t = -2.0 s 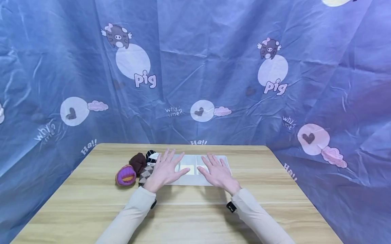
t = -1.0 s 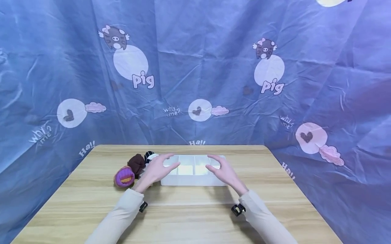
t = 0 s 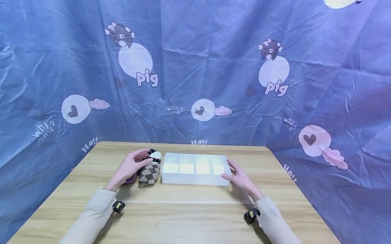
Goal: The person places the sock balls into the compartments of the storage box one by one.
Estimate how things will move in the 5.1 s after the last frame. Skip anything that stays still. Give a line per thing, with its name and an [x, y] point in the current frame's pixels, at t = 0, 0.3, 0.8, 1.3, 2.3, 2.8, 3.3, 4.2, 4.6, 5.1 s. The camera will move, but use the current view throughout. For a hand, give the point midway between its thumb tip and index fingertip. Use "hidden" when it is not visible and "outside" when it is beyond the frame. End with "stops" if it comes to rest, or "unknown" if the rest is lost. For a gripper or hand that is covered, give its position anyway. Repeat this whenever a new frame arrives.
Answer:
purple and orange sock ball: [129, 178] [129, 178] [129, 178] [127, 173] [126, 169] [131, 164] [141, 159] [160, 154] [169, 156] [172, 161]
left hand: [153, 156] [145, 157] [133, 162] [133, 168] [131, 166] [135, 160] [146, 154] [165, 151] [174, 154] [178, 160]

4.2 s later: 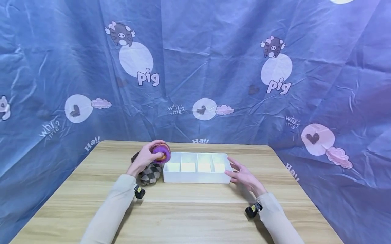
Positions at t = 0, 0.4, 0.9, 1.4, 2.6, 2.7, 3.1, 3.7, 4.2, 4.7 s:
purple and orange sock ball: [161, 153] [170, 156] [173, 161] [173, 162] [173, 166] stops
left hand: [166, 150] [175, 154] [180, 159] [181, 159] [171, 155] [170, 155] [162, 159] [156, 168] [155, 173] [157, 175]

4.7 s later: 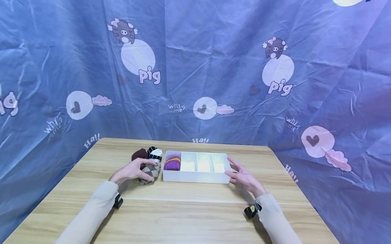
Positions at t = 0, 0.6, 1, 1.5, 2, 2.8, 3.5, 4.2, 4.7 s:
gray argyle sock ball: [150, 171] [152, 168] [153, 164] [159, 158] [167, 155] [180, 156] [186, 160] [190, 165] [190, 165]
left hand: [157, 174] [158, 169] [158, 163] [163, 156] [172, 154] [185, 155] [194, 157] [191, 159] [184, 157]

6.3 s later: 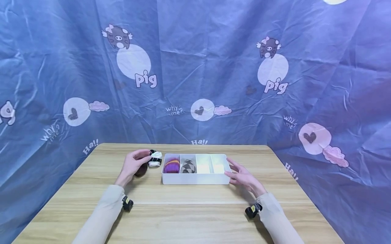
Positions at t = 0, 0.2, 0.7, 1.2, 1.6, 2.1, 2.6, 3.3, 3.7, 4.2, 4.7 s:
dark brown sock ball: [141, 167] [141, 167] [141, 167] [141, 167] [140, 166] [141, 166] [141, 164] [145, 155] [152, 154] [162, 155] [170, 153]
left hand: [152, 155] [148, 154] [144, 154] [145, 154] [145, 157] [145, 158] [144, 156] [147, 147] [155, 146] [167, 147] [174, 145]

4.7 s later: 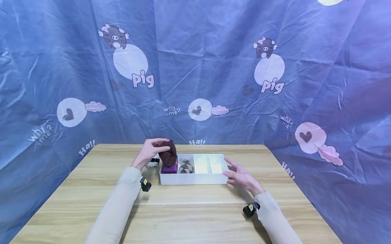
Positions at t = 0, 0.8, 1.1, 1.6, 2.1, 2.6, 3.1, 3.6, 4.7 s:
dark brown sock ball: [167, 154] [181, 154] [185, 156] [192, 158] [199, 158] [202, 162] stops
left hand: [172, 145] [185, 146] [190, 148] [198, 150] [205, 150] [209, 156] [211, 161] [208, 158] [193, 154]

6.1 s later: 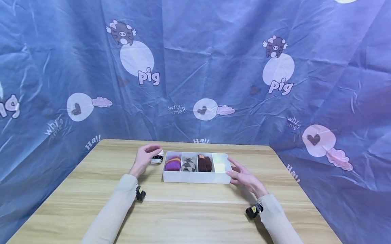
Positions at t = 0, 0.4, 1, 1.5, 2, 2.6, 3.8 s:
black and white sock ball: [157, 157] [157, 157] [157, 157] [155, 156] [156, 155] [156, 155] [165, 145]
left hand: [162, 149] [155, 149] [156, 148] [159, 150] [162, 153] [161, 152] [170, 141]

